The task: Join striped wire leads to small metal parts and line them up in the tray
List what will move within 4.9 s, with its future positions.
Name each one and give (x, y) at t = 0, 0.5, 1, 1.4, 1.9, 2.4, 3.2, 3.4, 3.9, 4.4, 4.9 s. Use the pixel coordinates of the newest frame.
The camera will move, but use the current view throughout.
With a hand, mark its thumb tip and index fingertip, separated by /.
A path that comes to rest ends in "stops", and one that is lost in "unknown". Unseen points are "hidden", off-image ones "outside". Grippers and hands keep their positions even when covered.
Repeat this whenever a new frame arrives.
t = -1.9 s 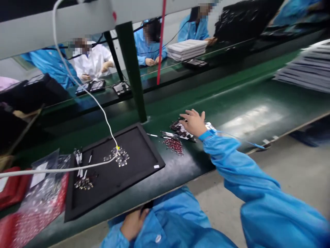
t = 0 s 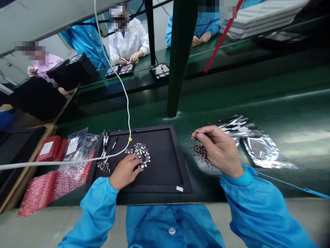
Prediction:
striped wire lead: (200, 134) (183, 135) (168, 141) (165, 146) (216, 162) (190, 154) (165, 146) (165, 147) (166, 149) stops
small flat metal part: hidden (138, 156) (153, 143) (153, 145) (152, 140) (155, 138) (155, 146) (156, 148) (158, 151) stops
left hand: (141, 168)/(143, 164) (140, 157)/(143, 158) (152, 141)/(153, 145) (148, 138)/(152, 142) (154, 140)/(149, 132) (158, 139)/(154, 131) (157, 148)/(156, 142) (157, 149)/(157, 145) (160, 151)/(160, 149) stops
right hand: (196, 133)/(196, 134) (177, 136)/(178, 135) (166, 142)/(165, 141) (166, 146)/(161, 147) (214, 160)/(208, 159) (151, 203)/(154, 201) (163, 146)/(161, 148) (163, 147)/(161, 149) (163, 149)/(162, 152) stops

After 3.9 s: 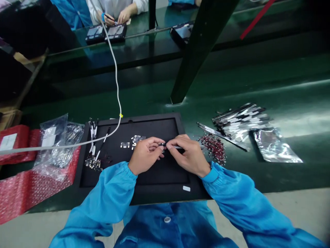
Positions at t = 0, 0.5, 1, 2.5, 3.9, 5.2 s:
left hand: (165, 148)/(165, 144) (166, 149)/(165, 146) (169, 149)/(166, 146) (166, 149)/(169, 150) (164, 150)/(165, 149) (164, 152)/(167, 153)

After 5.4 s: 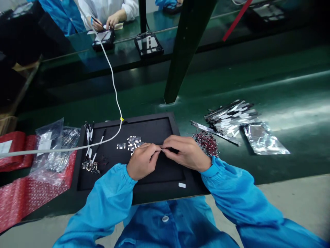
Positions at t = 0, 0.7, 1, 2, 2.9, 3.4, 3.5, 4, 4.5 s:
striped wire lead: (170, 149) (172, 154) (182, 138) (179, 145) (171, 149) (181, 129) (178, 120) (177, 134) (172, 129)
small flat metal part: (159, 149) (164, 141) (166, 137) (165, 145) (156, 151) (157, 143) (159, 143) (165, 151) (167, 152)
left hand: (158, 152)/(162, 153) (162, 158)/(166, 155) (143, 163)/(129, 140) (97, 160)/(94, 166) (144, 162)/(144, 147) (159, 142)/(157, 138) (161, 143)/(157, 140) (168, 153)/(163, 151) (169, 155)/(163, 154)
right hand: (166, 149)/(162, 150) (168, 153)/(165, 157) (177, 140)/(179, 141) (174, 146)/(175, 147) (166, 149)/(164, 152) (179, 159)/(184, 163) (174, 156)/(177, 160) (169, 151)/(169, 152) (168, 152)/(170, 155)

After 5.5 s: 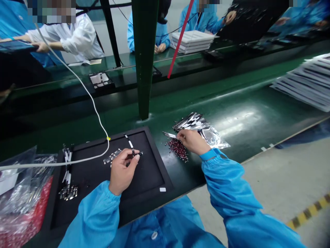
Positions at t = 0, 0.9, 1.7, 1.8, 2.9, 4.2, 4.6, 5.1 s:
striped wire lead: (174, 136) (175, 136) (175, 131) (172, 128) stops
striped wire lead: (178, 138) (179, 139) (182, 133) (179, 130) (175, 133) stops
left hand: (138, 156)/(138, 153) (142, 157)/(141, 155) (142, 157)/(141, 155) (142, 157)/(141, 154) (138, 160)/(144, 160) (139, 153)/(142, 157) (141, 155)/(142, 160) (142, 156)/(140, 155)
right hand: (180, 137)/(178, 139) (182, 139)/(181, 141) (187, 139)/(188, 141) (186, 136)/(188, 138) (151, 158)/(152, 158) (143, 155)/(143, 158) (144, 156)/(144, 159) (144, 155)/(145, 157)

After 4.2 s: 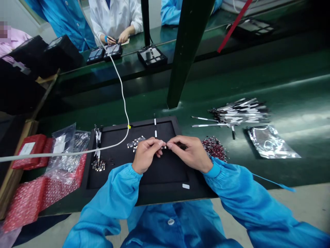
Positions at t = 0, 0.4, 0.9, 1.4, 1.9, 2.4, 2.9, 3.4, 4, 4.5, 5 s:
striped wire lead: (156, 132) (158, 132) (157, 130) (158, 130) (157, 131) (158, 132) (155, 132) (158, 132) (160, 133) (146, 140) (102, 149)
small flat metal part: (164, 146) (165, 148) (167, 146) (166, 145) (166, 146) (166, 147) (167, 147) (168, 150) (169, 153) (149, 157) (97, 169)
left hand: (164, 142)/(166, 146) (166, 144)/(165, 149) (167, 145)/(165, 144) (166, 145)/(162, 143) (167, 146)/(162, 144) (167, 147)/(163, 145) (167, 147)/(163, 146) (169, 149)/(165, 147) (170, 152)/(167, 151) (151, 158)/(153, 158) (95, 178)/(97, 165)
right hand: (168, 145)/(168, 147) (169, 146)/(169, 149) (170, 144)/(170, 147) (169, 145)/(170, 147) (169, 146)/(170, 147) (170, 147)/(169, 147) (169, 147)/(170, 148) (169, 149)/(169, 150) stops

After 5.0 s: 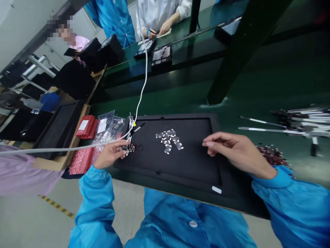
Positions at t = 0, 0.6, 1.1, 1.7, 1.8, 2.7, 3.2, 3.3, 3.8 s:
striped wire lead: (260, 121) (260, 121) (260, 121) (260, 121) (264, 115) (315, 87) (213, 131) (211, 135) (211, 138)
small flat metal part: hidden hidden hidden (170, 141) (187, 146) (196, 138) (192, 130) (195, 133) (196, 135)
left hand: (127, 152)/(129, 144) (126, 143)/(125, 139) (160, 132)/(158, 130) (171, 142)/(172, 139) (190, 150)/(194, 149) (203, 137)/(195, 135) (196, 134)/(191, 123) (198, 135)/(195, 129) (203, 135)/(198, 133)
right hand: (206, 142)/(204, 143) (213, 136)/(211, 138) outside/(328, 117) (289, 127)/(283, 127) (268, 120)/(264, 121) (316, 87)/(315, 82) (213, 133)/(206, 131) (209, 135)/(203, 133) (206, 135)/(204, 139)

